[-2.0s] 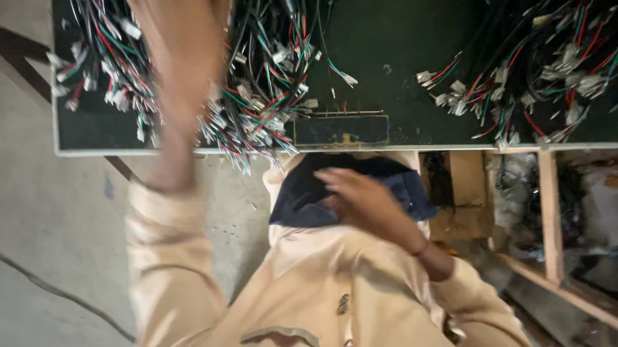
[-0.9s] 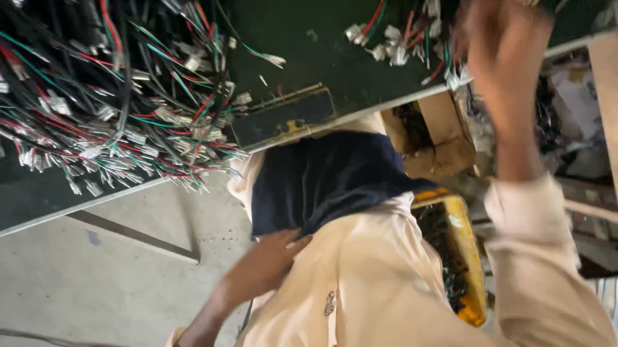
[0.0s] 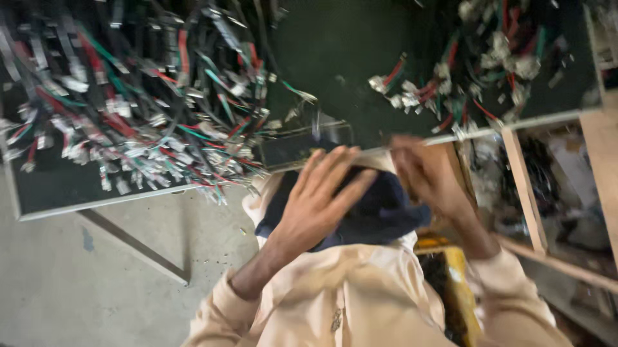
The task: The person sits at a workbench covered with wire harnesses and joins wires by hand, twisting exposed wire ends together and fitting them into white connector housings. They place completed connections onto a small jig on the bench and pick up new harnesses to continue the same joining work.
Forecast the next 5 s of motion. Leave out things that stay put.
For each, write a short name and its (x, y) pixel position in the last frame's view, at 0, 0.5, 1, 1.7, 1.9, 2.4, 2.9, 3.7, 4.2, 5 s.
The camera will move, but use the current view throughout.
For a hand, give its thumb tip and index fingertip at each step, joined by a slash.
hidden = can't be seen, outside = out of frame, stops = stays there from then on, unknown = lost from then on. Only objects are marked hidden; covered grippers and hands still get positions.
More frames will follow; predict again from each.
black wire harness with colored leads: (406, 178) (367, 211) (344, 203) (344, 204) (346, 206) (328, 200) (328, 204) (334, 200) (323, 207) (322, 207)
left hand: (347, 204)/(365, 181) (372, 224)/(369, 208) (338, 203)/(349, 199) (339, 205)/(339, 202) (342, 209)/(343, 209) (321, 200)/(325, 201) (322, 196)/(330, 200) (335, 203)/(335, 203) (313, 192)/(329, 192) (321, 192)/(313, 182)
right hand: (403, 164)/(395, 154) (379, 216)/(368, 197) (370, 178)/(364, 173) (370, 185)/(368, 186) (371, 180)/(373, 183) (366, 178)/(357, 182) (347, 178)/(343, 174) (341, 187)/(341, 186) (350, 188)/(340, 178) (332, 178)/(327, 182)

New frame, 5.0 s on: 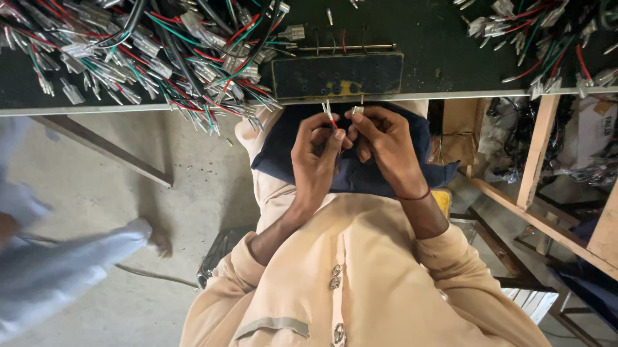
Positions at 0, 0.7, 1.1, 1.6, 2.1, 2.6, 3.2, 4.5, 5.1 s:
black wire harness with colored leads: (339, 149) (339, 155) (343, 149) (344, 149) (344, 151) (347, 149) (341, 150) (336, 144) (334, 136)
left hand: (342, 133)/(333, 117) (335, 127)/(339, 129) (342, 120)/(342, 125) (345, 122)/(341, 123) (345, 122)/(338, 125) (345, 118)/(340, 118) (331, 119)/(327, 124) (320, 114)/(317, 119) (323, 92)/(326, 104)
right hand: (357, 115)/(348, 118) (357, 113)/(348, 114) (361, 101)/(353, 109) (358, 109)/(350, 111) (358, 110)/(351, 108) (354, 114)/(349, 119) (345, 111)/(341, 112) (336, 112)/(333, 110) (347, 129)/(332, 125)

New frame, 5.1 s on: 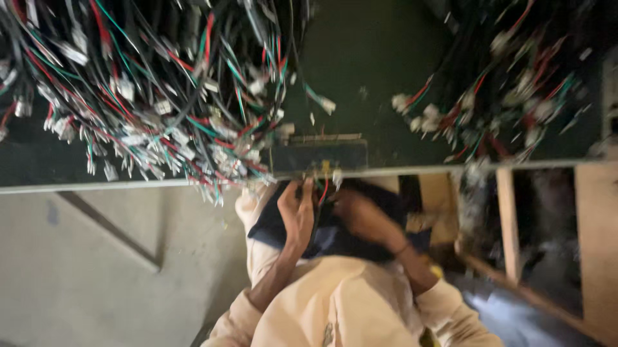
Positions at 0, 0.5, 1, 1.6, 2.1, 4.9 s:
black wire harness with colored leads: (321, 210) (326, 201) (313, 214) (312, 214) (320, 213) (169, 33)
black-headed keys on a ring: hidden hidden (377, 223) (373, 224) (419, 195) hidden
left hand: (310, 175)/(313, 184) (338, 222)/(333, 202) (366, 230)/(354, 223) (366, 229)/(356, 226) (375, 218)/(360, 223) (341, 218)/(358, 201)
right hand: (332, 205)/(319, 201) (356, 222)/(346, 202) (380, 227)/(380, 217) (376, 231)/(382, 222) (409, 204)/(401, 196) (491, 66)/(492, 69)

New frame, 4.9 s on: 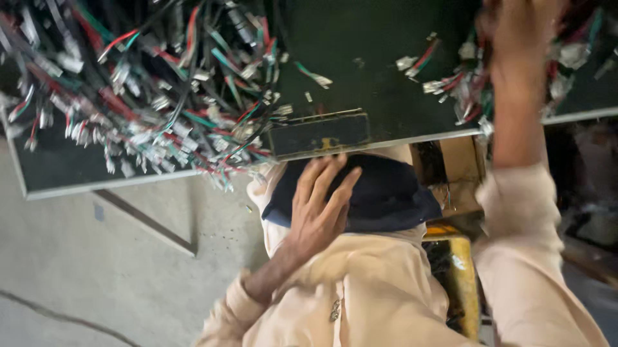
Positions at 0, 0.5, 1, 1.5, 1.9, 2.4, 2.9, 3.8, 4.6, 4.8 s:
black wire harness with colored leads: hidden (413, 179) (394, 181) (361, 178) (343, 192) (333, 188) (338, 197) stops
left hand: (348, 193)/(361, 174) (384, 186)/(384, 165) (389, 189)/(392, 173) (354, 180)/(360, 180) (343, 189)/(341, 189) (328, 179)/(332, 181) (329, 171)/(331, 181) (327, 166)/(329, 169) (324, 168)/(325, 173) (323, 167)/(323, 172)
right hand: (499, 6)/(502, 11) (446, 195)/(426, 166) (418, 175)/(417, 161) (391, 168)/(386, 159) (373, 170)/(368, 168) (348, 162)/(348, 166) (350, 153)/(349, 157) (345, 161)/(344, 165) stops

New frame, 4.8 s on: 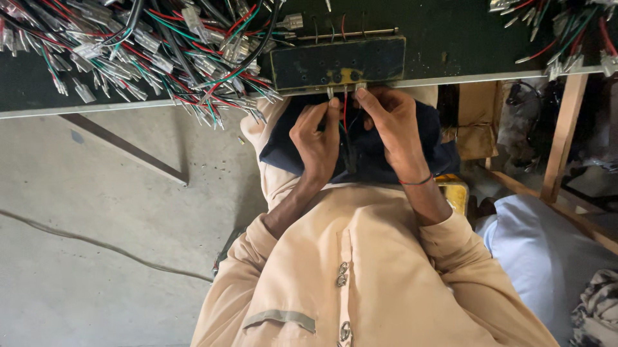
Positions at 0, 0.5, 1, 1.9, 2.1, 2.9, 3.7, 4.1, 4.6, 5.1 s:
black wire harness with colored leads: (348, 141) (342, 141) (343, 143) (339, 134) (338, 135) (356, 126) (361, 130) (355, 130) (356, 149) (348, 137)
left hand: (335, 102)/(334, 109) (322, 104)/(321, 107) (322, 100)/(322, 109) (344, 88)/(347, 87) (343, 89)/(346, 86) (328, 98)/(336, 94) (353, 130)/(358, 124) (349, 129)/(343, 123) (349, 134)/(350, 129) (329, 135)/(329, 130)
right hand: (361, 94)/(356, 102) (343, 100)/(340, 102) (347, 99)/(342, 100) (336, 118)/(328, 116) (337, 122)/(326, 119) (421, 169)/(418, 157) (377, 113)/(367, 103) (376, 117)/(368, 119) (388, 104)/(371, 96) (382, 118)/(368, 120)

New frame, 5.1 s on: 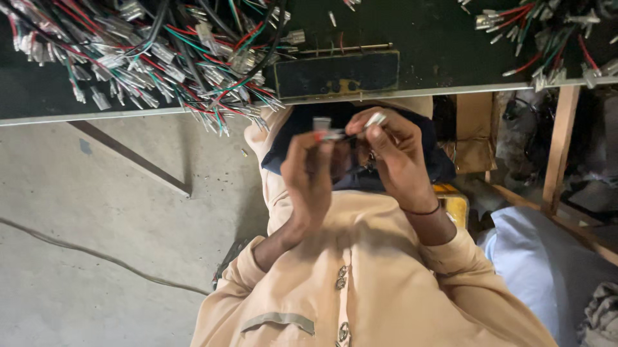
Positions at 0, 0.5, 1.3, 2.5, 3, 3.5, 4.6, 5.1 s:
left hand: (328, 141)/(328, 137) (329, 125)/(332, 124) (331, 122)/(329, 123) (338, 123)/(335, 126) (341, 118)/(338, 125) (341, 120)/(343, 126) (338, 112)/(345, 131) (332, 108)/(329, 110)
right hand: (377, 125)/(364, 127) (359, 116)/(348, 120) (359, 108)/(346, 113) (362, 106)/(345, 112) (362, 101)/(350, 111) (361, 100)/(351, 117) (359, 97)/(347, 109) (346, 112)/(346, 118)

